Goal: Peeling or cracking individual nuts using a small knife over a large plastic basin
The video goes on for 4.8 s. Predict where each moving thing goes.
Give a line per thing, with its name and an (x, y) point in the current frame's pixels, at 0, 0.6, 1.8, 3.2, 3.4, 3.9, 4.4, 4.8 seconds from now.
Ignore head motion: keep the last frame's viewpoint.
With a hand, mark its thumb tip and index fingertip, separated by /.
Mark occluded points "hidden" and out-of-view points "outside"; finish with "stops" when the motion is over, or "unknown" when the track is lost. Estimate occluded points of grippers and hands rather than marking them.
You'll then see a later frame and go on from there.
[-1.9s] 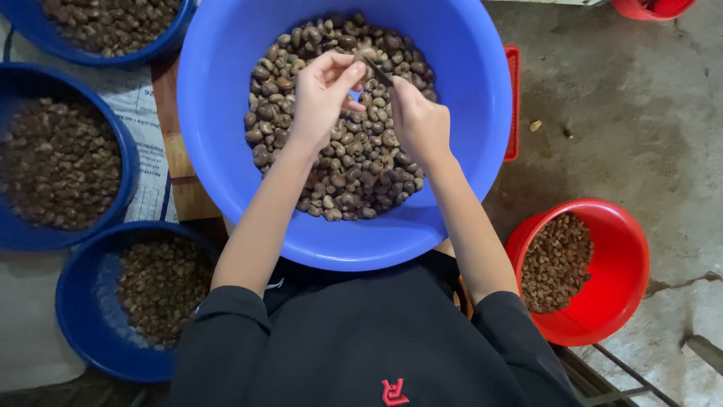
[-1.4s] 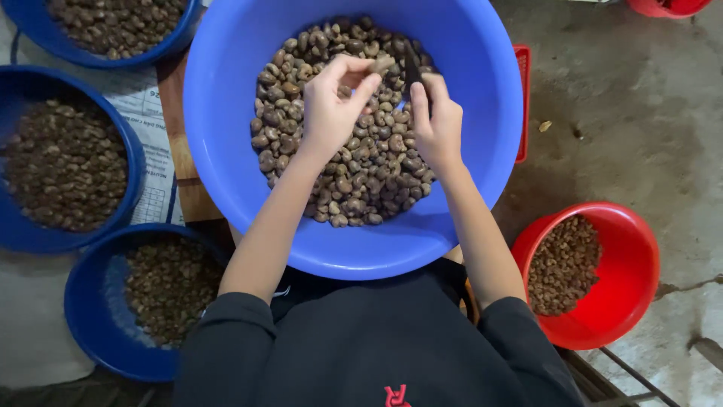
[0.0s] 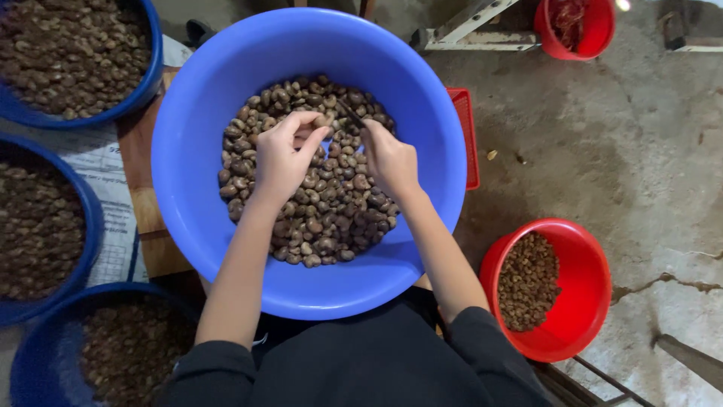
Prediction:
small dark knife: (357, 119) (354, 121) (385, 94) (353, 125) (358, 125) (373, 117) (365, 128) (353, 123)
brown cashew nut: hidden hidden hidden (329, 117) (328, 117) (348, 136) (339, 129) (321, 111)
left hand: (324, 128)/(321, 118) (326, 129)/(326, 120) (315, 171)/(325, 175) (325, 130)/(332, 118) (324, 130)/(325, 117) (345, 144)/(347, 125) (341, 139)/(339, 130) (323, 124)/(319, 105)
right hand: (366, 135)/(363, 122) (361, 138)/(361, 133) (371, 103)/(376, 100) (361, 137)/(357, 130) (364, 134)/(363, 128) (356, 134)/(356, 126) (353, 136)/(350, 128) (361, 138)/(356, 122)

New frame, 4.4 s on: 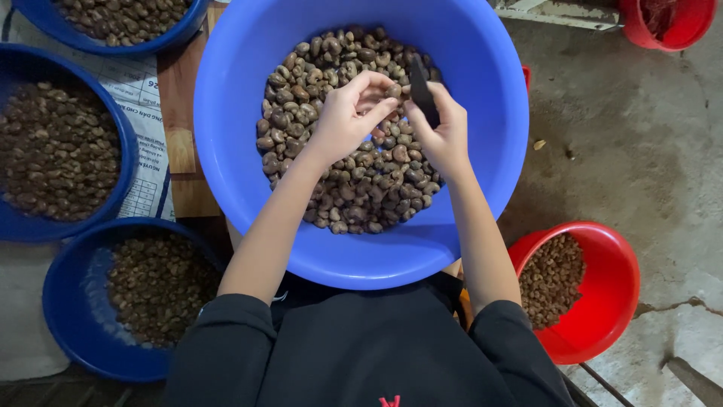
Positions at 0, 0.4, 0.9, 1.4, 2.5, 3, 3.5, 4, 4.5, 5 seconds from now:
small dark knife: (423, 95) (408, 87) (403, 92) (429, 84) (410, 91) (439, 100) (582, 126) (467, 84) (435, 72) (422, 95)
brown cashew nut: (395, 92) (378, 69) (378, 71) (389, 88) (385, 74) (411, 104) hidden hidden hidden hidden
left hand: (396, 104)/(395, 93) (378, 84)/(376, 62) (381, 85)/(378, 62) (386, 100)/(395, 83) (379, 86)/(384, 82) (403, 112)/(408, 109) (371, 159)/(374, 157) (399, 119)/(390, 100) (399, 102)/(400, 77) (400, 97)/(398, 68)
right hand: (408, 102)/(406, 93) (414, 105)/(412, 87) (412, 106)/(411, 93) (415, 98)/(416, 83) (423, 108)/(417, 94) (423, 108)/(426, 88) (560, 112)/(564, 130) (455, 89)/(452, 93) (418, 86)/(415, 84) (400, 98)/(409, 83)

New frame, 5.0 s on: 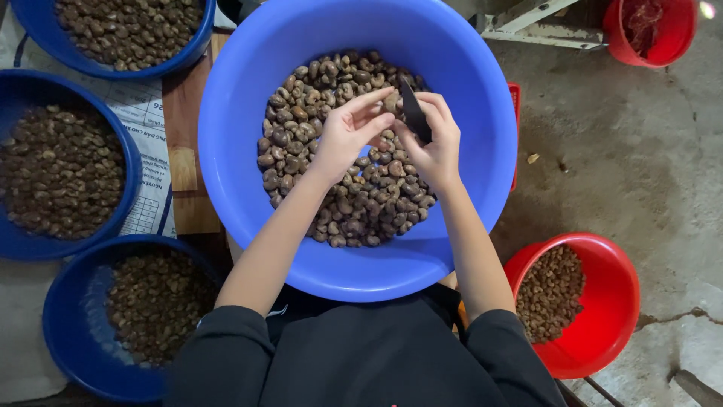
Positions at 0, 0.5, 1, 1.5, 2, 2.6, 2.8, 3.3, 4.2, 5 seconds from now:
small dark knife: (415, 115) (407, 105) (392, 110) (401, 111) (429, 105) (421, 109) (409, 107) (400, 112) (430, 111) (412, 109)
brown cashew nut: (392, 103) (371, 92) (376, 90) (381, 94) (395, 104) (391, 107) (378, 99) (372, 99) (391, 115) (385, 110)
left hand: (394, 117)/(392, 90) (370, 102)/(371, 83) (371, 100)/(370, 81) (378, 111)/(383, 81) (387, 114)/(395, 92) (390, 117)/(396, 102) (375, 109)/(376, 90) (372, 107)/(375, 89) (388, 125)/(389, 112) (389, 122)/(382, 103)
right hand: (394, 118)/(402, 104) (411, 114)/(410, 105) (401, 122)/(398, 110) (410, 124)/(410, 110) (424, 109)/(421, 103) (422, 112)/(413, 103) (415, 120)/(413, 113) (408, 122)/(407, 113) (418, 119)/(418, 105) (416, 123)/(414, 115)

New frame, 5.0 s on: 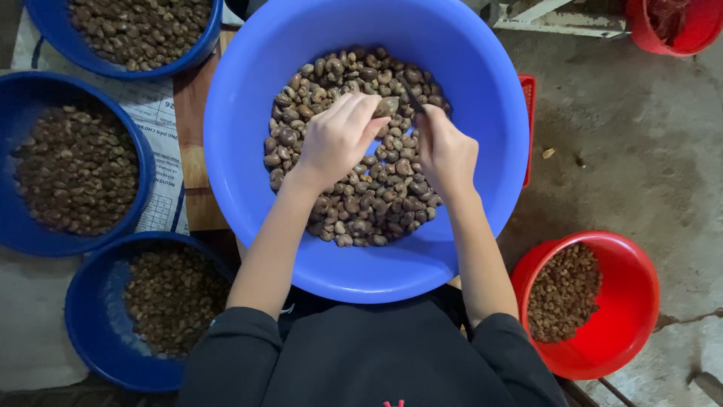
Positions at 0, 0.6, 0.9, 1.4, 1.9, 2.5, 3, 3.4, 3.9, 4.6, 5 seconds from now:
small dark knife: (416, 103) (411, 110) (416, 106) (413, 107) (436, 113) (412, 108) (416, 116) (466, 114) (610, 130) (409, 91) (392, 99)
brown cashew nut: (386, 106) (381, 101) (385, 102) (393, 117) (407, 123) (392, 108) (393, 115) hidden hidden hidden hidden
left hand: (391, 118)/(383, 98) (384, 113)/(377, 94) (385, 115)/(385, 104) (396, 129)/(390, 110) (401, 137)/(396, 133) (386, 119)/(379, 141) (388, 124)/(377, 139) (411, 152)/(411, 139) (345, 140)/(351, 131) (370, 94)/(370, 76) (368, 97)/(362, 80)
right hand: (420, 118)/(418, 110) (415, 125)/(414, 113) (417, 119)/(413, 113) (415, 120)/(408, 126) (412, 129)/(417, 113) (417, 120)/(414, 120) (414, 127)/(410, 126) (430, 123)/(435, 126) (595, 123)/(594, 128) (411, 103)/(411, 101) (401, 114)/(400, 99)

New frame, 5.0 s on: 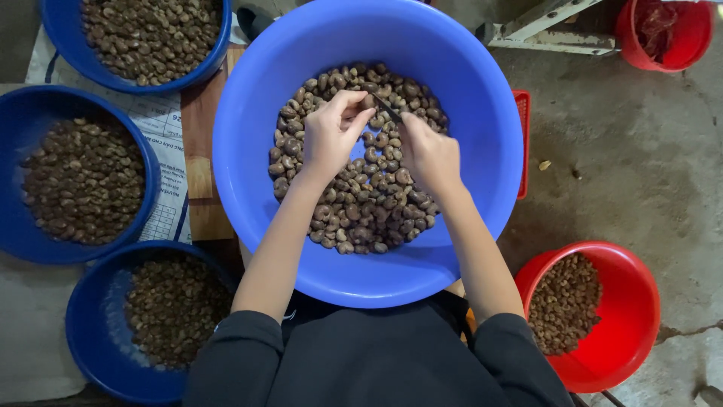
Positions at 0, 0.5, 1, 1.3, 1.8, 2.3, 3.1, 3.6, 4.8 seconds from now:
small dark knife: (392, 114) (395, 112) (420, 103) (436, 104) (407, 110) (398, 117) (427, 108) (405, 115) (424, 109)
brown cashew nut: (367, 101) (364, 95) (386, 107) (405, 121) (385, 105) (377, 99) (399, 119) (383, 106) (380, 110)
left hand: (370, 112)/(364, 97) (368, 103)/(362, 92) (383, 117)/(381, 103) (395, 124)/(401, 106) (385, 116)/(382, 108) (376, 108)/(372, 105) (401, 131)/(398, 109) (382, 118)/(379, 127) (373, 117)/(381, 135)
right hand: (401, 129)/(400, 115) (402, 124)/(402, 115) (418, 116)/(413, 111) (416, 119)/(414, 109) (412, 124)/(412, 118) (404, 134)/(404, 128) (407, 129)/(409, 122) (409, 129)/(409, 123) (425, 123)/(418, 122)

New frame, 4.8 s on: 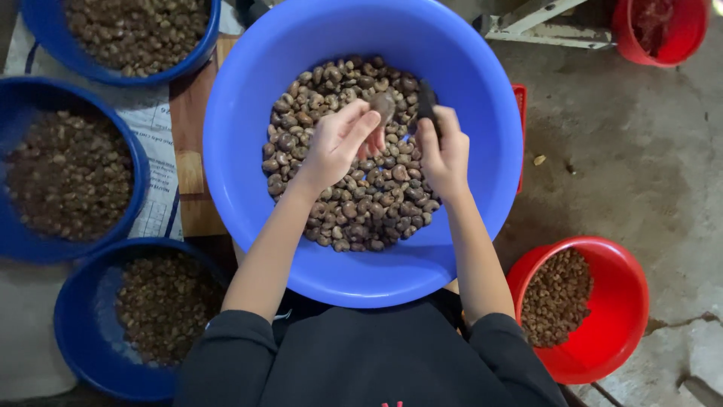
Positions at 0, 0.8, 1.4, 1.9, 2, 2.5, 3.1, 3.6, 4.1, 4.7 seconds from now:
small dark knife: (427, 106) (427, 106) (407, 115) (521, 116) (573, 131) (539, 87) (509, 77) (522, 71) (515, 69) (487, 76)
brown cashew nut: (383, 107) (394, 109) (387, 105) (486, 125) (552, 136) hidden hidden hidden hidden hidden
left hand: (376, 115)/(383, 134) (388, 123)/(395, 136) (378, 114)/(385, 144) (394, 125)/(386, 138) (378, 138)/(371, 140) (375, 168)/(383, 147) (413, 167)/(405, 171) (441, 167)/(433, 133) (405, 109)/(411, 100) (399, 156)/(404, 153)
right hand: (428, 121)/(421, 119) (430, 122)/(424, 115) (409, 129)/(408, 125) (488, 115)/(491, 119) (542, 125)/(546, 131) (520, 90)/(522, 111) (502, 73)/(492, 80) (503, 76)/(498, 88) (500, 77)/(492, 88) (476, 82)/(473, 97)

